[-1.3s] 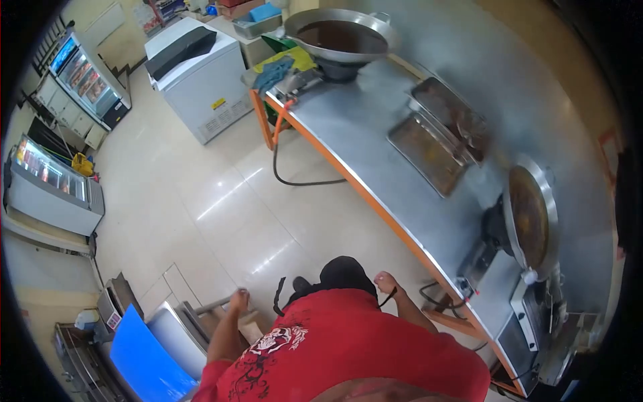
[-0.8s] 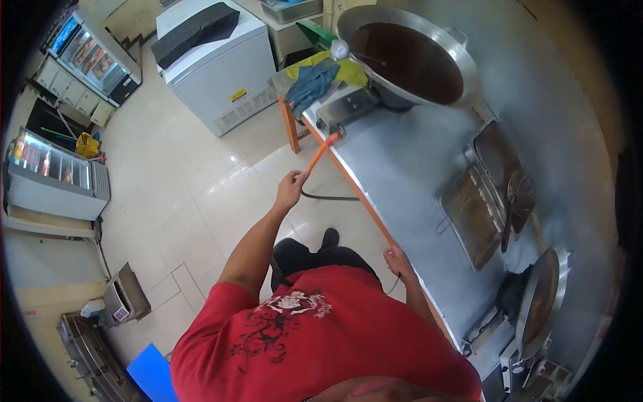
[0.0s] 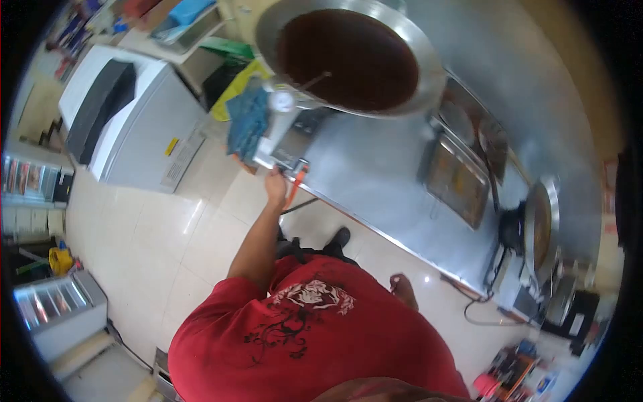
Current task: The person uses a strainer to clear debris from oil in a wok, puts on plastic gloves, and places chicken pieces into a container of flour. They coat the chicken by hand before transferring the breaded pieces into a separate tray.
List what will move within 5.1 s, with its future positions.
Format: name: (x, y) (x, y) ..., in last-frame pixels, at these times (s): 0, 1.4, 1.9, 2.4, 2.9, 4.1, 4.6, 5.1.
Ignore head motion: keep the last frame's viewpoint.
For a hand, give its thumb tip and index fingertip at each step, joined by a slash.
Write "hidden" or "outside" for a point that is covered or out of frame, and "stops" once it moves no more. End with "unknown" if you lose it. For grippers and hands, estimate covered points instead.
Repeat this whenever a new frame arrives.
long-handled fine mesh strainer: (457, 129) (460, 121) (503, 132) (493, 46) (398, 34) (331, 32) (368, 35) (462, 84)
left hand: (276, 166)/(283, 173) (261, 169)/(274, 181) (234, 224)/(238, 237) (211, 220)/(215, 231) (203, 232)/(208, 242) (202, 250)/(208, 260) (204, 231)/(209, 241) (244, 230)/(246, 240)
right hand: (393, 282)/(393, 281) (459, 200)/(467, 199) (495, 191)/(492, 188) (519, 177)/(512, 167) (441, 97)/(439, 104) (389, 82)/(374, 87) (442, 117)/(425, 119) (521, 197)/(507, 188)

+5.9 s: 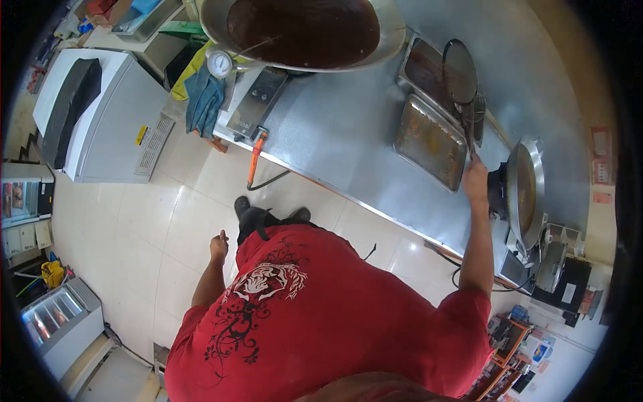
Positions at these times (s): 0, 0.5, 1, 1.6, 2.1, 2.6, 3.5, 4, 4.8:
long-handled fine mesh strainer: (460, 76) (467, 80) outside outside (212, 1) outside (377, 7) (453, 49) (412, 81)
left hand: (222, 230)/(228, 240) (186, 205)/(192, 215) (163, 187)/(168, 199) (163, 208)/(168, 220) (155, 199)/(162, 210) (152, 210)/(160, 220) (213, 222)/(215, 224) (197, 243)/(199, 246) (119, 138)/(121, 139)
right hand: (474, 163)/(472, 154) (479, 151)/(474, 147) (442, 92)/(444, 86) (333, 67)/(332, 82) (270, 37)/(260, 45) (309, 23)/(296, 28) (482, 104)/(465, 99) (471, 128)/(469, 124) (316, 247)/(327, 247)

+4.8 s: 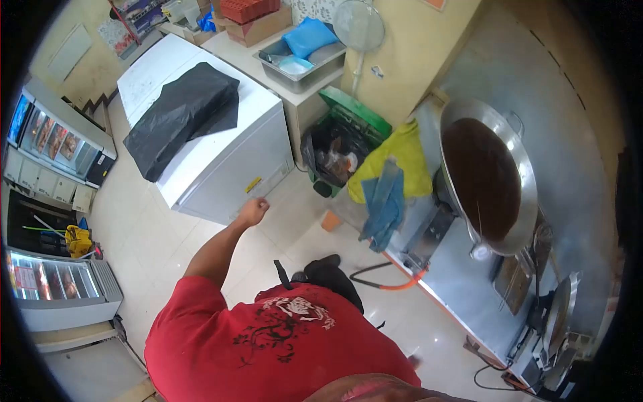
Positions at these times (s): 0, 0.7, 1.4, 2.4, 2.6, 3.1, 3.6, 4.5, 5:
clear plastic glove: hidden hidden (321, 44) (275, 340) (302, 364) (365, 401) outside outside outside
left hand: (267, 205)/(266, 205) (300, 57)/(298, 58) (313, 47)/(313, 49) (279, 347)/(287, 352) (308, 364)/(322, 372) outside outside outside outside
right hand: (416, 348)/(422, 348) (385, 279)/(385, 279) (287, 308)/(288, 309) (273, 348)/(276, 347) (305, 376)/(306, 374) outside outside outside outside

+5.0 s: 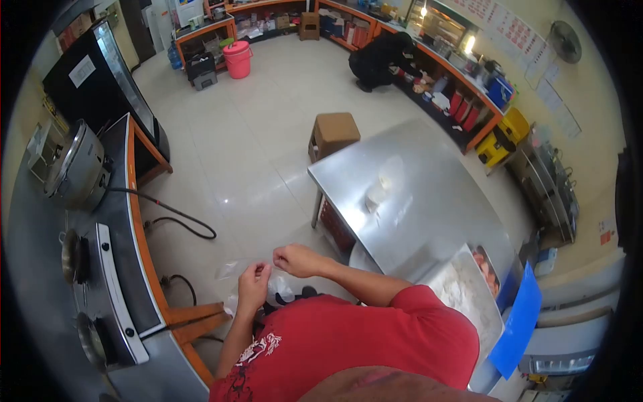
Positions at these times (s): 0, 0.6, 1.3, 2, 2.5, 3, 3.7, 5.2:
clear plastic glove: (267, 284) (237, 150) (276, 74) (285, 51) (291, 38) (298, 34) (311, 33) (322, 28)
left hand: (268, 267)/(265, 266) (242, 142)/(243, 150) (274, 72)/(271, 75) (279, 50)/(278, 54) (283, 40)/(282, 41) (290, 36)/(290, 37) (302, 39)/(302, 39) (309, 40)/(311, 37)
right hand: (277, 263)/(281, 262) (246, 144)/(251, 149) (291, 76)/(291, 80) (280, 59)/(278, 60) (302, 37)/(297, 39) (307, 32)/(306, 35) (324, 28)/(324, 34) (326, 17)/(338, 19)

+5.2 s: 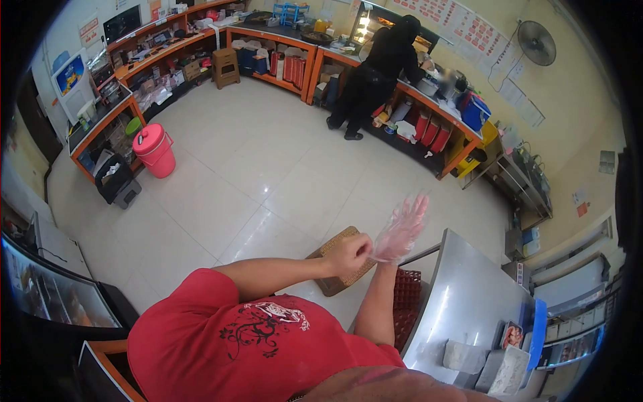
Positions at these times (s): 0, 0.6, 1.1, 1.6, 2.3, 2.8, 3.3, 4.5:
clear plastic glove: (401, 231) (414, 248) (390, 325) outside outside hidden hidden hidden
large metal tub of flour: (506, 372) (506, 372) (506, 372) (506, 372) (506, 372) (506, 372) (505, 376) (518, 387)
left hand: (368, 255)/(369, 244) (377, 279)/(380, 270) (370, 342)/(377, 342) outside outside outside (498, 379)/(494, 378) (492, 376)/(488, 380)
right hand: (425, 227)/(425, 199) (427, 233)/(439, 229) (404, 317)/(405, 325) outside outside outside (519, 389)/(519, 389) outside/(537, 400)

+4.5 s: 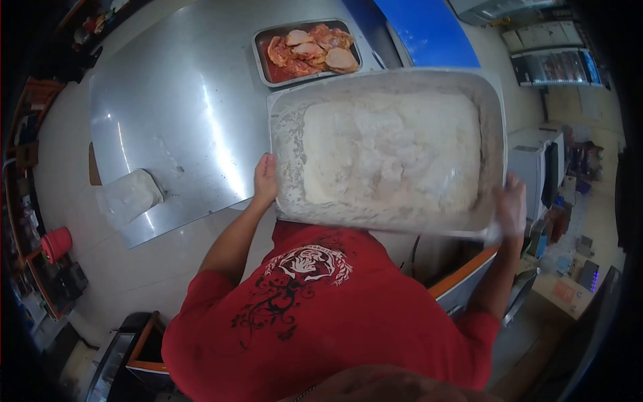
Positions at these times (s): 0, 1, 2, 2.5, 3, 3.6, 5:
large metal tub of flour: (387, 153) (334, 155) (369, 136) (339, 153) (331, 130) (316, 139) (313, 137)
left hand: (270, 155)/(275, 165) (263, 159)/(269, 165) (271, 162)/(275, 161) (268, 168)/(271, 173) (231, 154)/(236, 163) (225, 169)/(232, 180) (224, 170)/(230, 182)
right hand: (500, 199)/(498, 189) (501, 174)/(508, 159) (514, 183)/(522, 164) (510, 170)/(517, 159) (468, 173)/(467, 167) (409, 135)/(414, 126) (301, 159)/(295, 154)

